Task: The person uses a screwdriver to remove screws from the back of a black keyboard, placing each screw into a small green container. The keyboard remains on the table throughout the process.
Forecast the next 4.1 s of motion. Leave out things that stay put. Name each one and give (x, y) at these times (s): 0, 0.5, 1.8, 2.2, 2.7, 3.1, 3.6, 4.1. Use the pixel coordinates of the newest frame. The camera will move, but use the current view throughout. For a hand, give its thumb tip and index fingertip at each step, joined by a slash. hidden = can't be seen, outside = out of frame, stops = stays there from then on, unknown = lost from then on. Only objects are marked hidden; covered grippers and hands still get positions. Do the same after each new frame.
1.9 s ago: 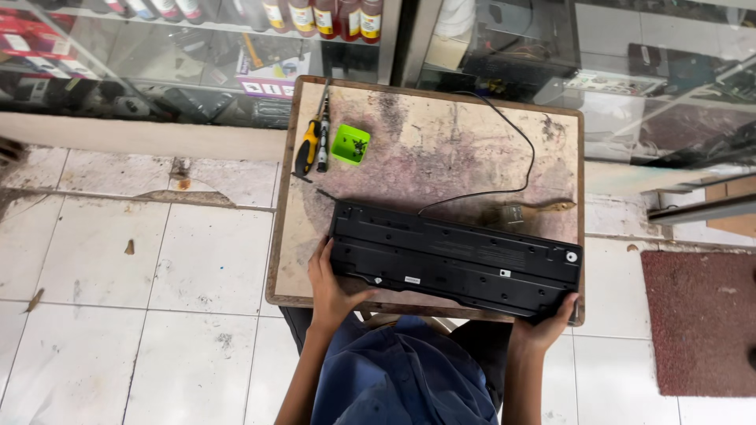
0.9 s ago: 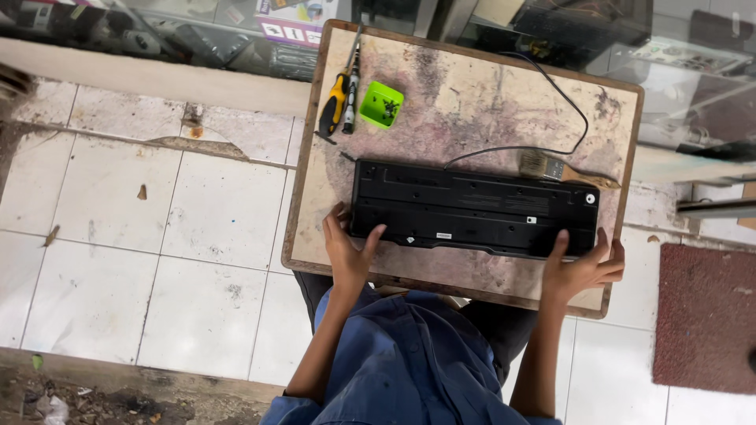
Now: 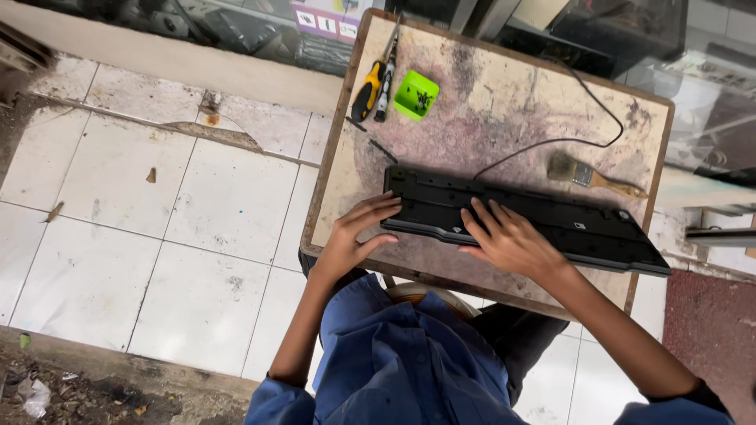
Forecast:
black keyboard: (517, 222) (529, 216) (499, 231) stops
black and silver precision screwdriver: (387, 80) (387, 80) (388, 81) (369, 148) (463, 138) (458, 125) (479, 199) (475, 219)
left hand: (402, 236)/(405, 206) (403, 208)/(408, 186) (380, 123)/(378, 125) (363, 189)/(364, 180) (383, 211)/(392, 211) (381, 209)/(390, 211) (406, 201)/(394, 171) (411, 198)/(417, 195)
right hand: (462, 247)/(463, 215) (466, 226)/(469, 208) (433, 260)/(433, 249) (437, 241)/(442, 224) (457, 129)/(457, 124) (451, 112)/(451, 109) (483, 192)/(478, 189) (486, 215)/(478, 215)

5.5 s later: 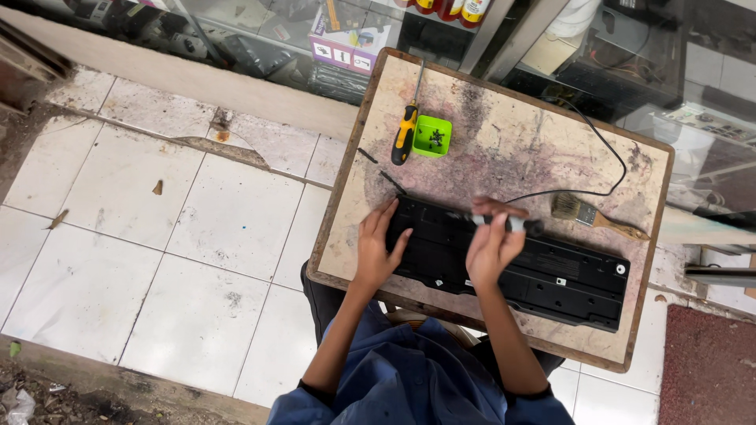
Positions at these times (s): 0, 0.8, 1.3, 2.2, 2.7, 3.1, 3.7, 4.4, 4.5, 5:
black and silver precision screwdriver: (494, 222) (459, 193) (472, 199) (448, 213) (446, 204) (441, 203) (427, 195) hidden hidden hidden
left hand: (409, 227)/(398, 198) (407, 209)/(408, 200) (411, 214)/(411, 208) (414, 216)/(412, 208) (411, 214)/(405, 192) (411, 214)/(404, 193) (413, 207)/(413, 202) (423, 209)/(421, 192) (420, 207)/(422, 198) (428, 202)/(428, 178)
right hand: (502, 212)/(493, 214) (464, 181)/(457, 186) (493, 186)/(483, 191) (431, 208)/(438, 226) (430, 194)/(435, 215) (426, 192)/(429, 213) (424, 203)/(424, 198) (408, 196)/(410, 189) (413, 197)/(419, 192) (410, 210)/(415, 203)

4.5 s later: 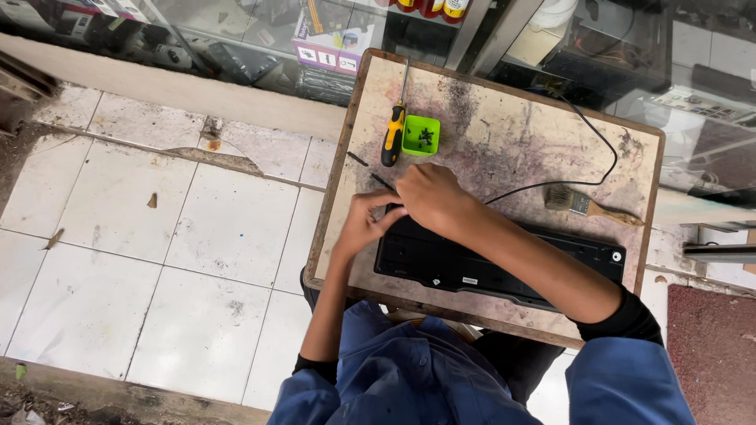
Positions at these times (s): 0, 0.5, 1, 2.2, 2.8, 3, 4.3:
left hand: (409, 209)/(411, 200) (417, 204)/(415, 180) (408, 206)/(409, 186) (405, 217)/(409, 201) (413, 212)/(417, 194) (407, 208)/(419, 194) (421, 212)/(427, 202)
right hand: (403, 198)/(409, 193) (400, 212)/(404, 205) (386, 205)/(389, 200) (419, 195)/(437, 212) (408, 201)/(418, 202) (408, 214)/(411, 198) (420, 215)/(421, 209)

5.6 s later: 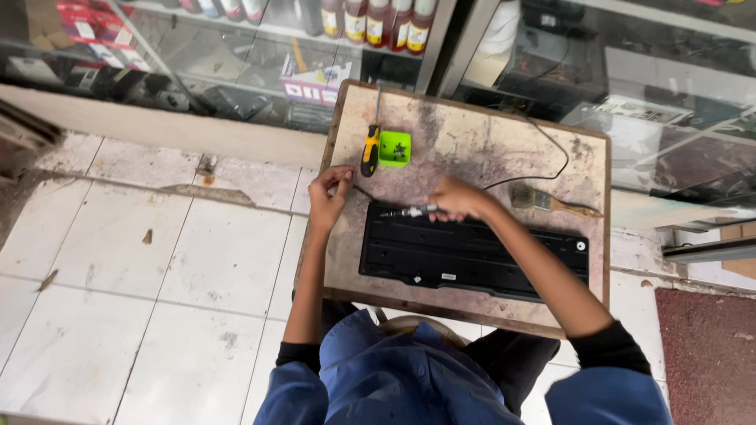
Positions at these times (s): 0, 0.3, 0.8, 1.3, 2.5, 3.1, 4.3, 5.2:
black and silver precision screwdriver: (422, 211) (446, 177) (417, 161) (417, 216) (432, 270) (436, 289) (447, 239) (425, 217)
left hand: (349, 172)/(354, 167) (375, 167)/(364, 148) (337, 179)/(334, 172) (369, 191)/(380, 193) (395, 245)/(402, 239) (407, 255)/(413, 251) (402, 235)/(406, 218) (403, 229)/(394, 206)
right hand: (428, 201)/(433, 219) (447, 183)/(445, 176) (415, 169)/(415, 163) (425, 226)/(420, 217) (440, 284)/(440, 267) (446, 293)/(434, 293) (455, 243)/(449, 235) (429, 209)/(436, 216)

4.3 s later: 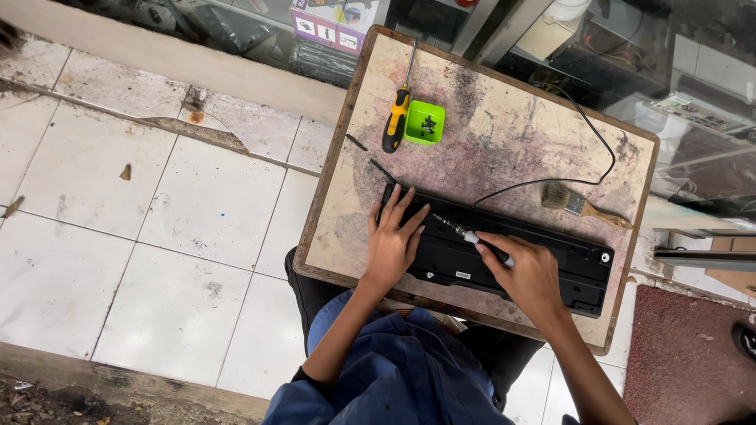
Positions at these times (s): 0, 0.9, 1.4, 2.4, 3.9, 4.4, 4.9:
black and silver precision screwdriver: (475, 240) (451, 208) (446, 199) (444, 217) (451, 202) (457, 210) (465, 209)
left hand: (421, 225)/(429, 207) (423, 219)/(418, 192) (444, 208)/(450, 202) (443, 236)/(440, 204) (440, 285)/(427, 220) (442, 291)/(423, 227) (443, 292)/(427, 227)
right hand: (483, 245)/(477, 234) (456, 200)/(464, 209) (444, 197)/(460, 197) (442, 224)/(450, 222) (453, 195)/(456, 195) (463, 219)/(464, 209) (470, 221)/(470, 207)

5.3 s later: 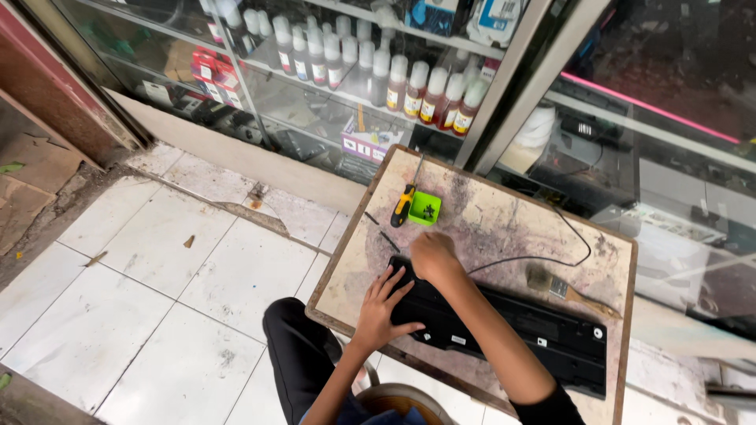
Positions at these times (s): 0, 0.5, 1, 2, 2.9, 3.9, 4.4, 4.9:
black and silver precision screwdriver: (438, 268) (425, 264) (433, 269) (453, 280) (462, 298) (462, 305) stops
left hand: (424, 325)/(415, 281) (423, 317)/(415, 282) (420, 314)/(415, 282) (396, 261)/(396, 250) (400, 264)/(400, 253) (419, 209)/(426, 208) (416, 215)/(423, 215) (432, 217)/(433, 207)
right hand: (424, 260)/(423, 259) (421, 259)/(419, 248) (430, 277)/(424, 277) (459, 286)/(456, 277) (469, 300)/(462, 313) (462, 314)/(466, 314) stops

